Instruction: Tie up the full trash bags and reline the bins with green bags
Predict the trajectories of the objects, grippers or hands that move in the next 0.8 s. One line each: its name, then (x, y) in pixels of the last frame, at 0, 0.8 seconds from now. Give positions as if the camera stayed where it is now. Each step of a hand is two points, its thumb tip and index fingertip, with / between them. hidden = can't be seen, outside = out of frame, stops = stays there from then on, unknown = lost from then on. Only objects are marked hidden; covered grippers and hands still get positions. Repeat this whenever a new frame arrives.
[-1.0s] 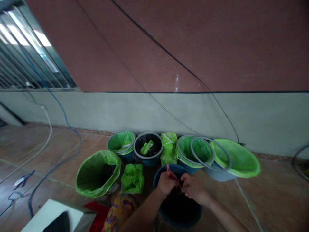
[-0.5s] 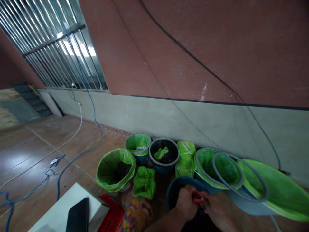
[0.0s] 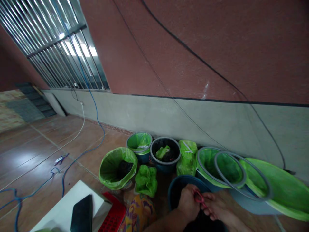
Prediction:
left hand: (200, 202)/(201, 196) (197, 199)/(198, 201)
right hand: (200, 199)/(201, 202) (206, 201)/(203, 199)

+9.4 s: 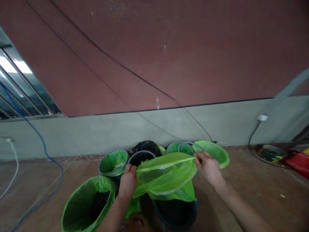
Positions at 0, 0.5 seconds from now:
green plastic bin liner: (167, 175) (185, 171)
left hand: (134, 174)/(137, 169) (146, 175)/(151, 168)
right hand: (197, 159)/(193, 158) (228, 156)/(223, 153)

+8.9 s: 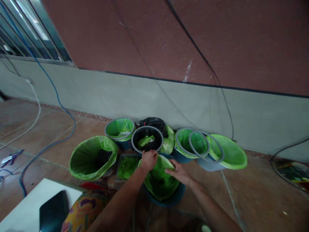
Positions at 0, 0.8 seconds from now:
right hand: (167, 170)/(166, 164) (183, 166)/(182, 161)

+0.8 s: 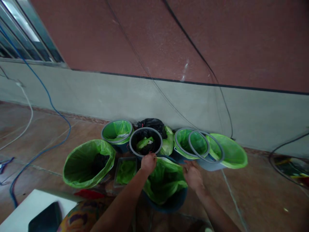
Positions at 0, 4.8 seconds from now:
green plastic bin liner: (163, 180) (172, 184)
left hand: (155, 159)/(156, 160) (145, 184)/(147, 184)
right hand: (184, 168)/(182, 163) (159, 206)/(157, 207)

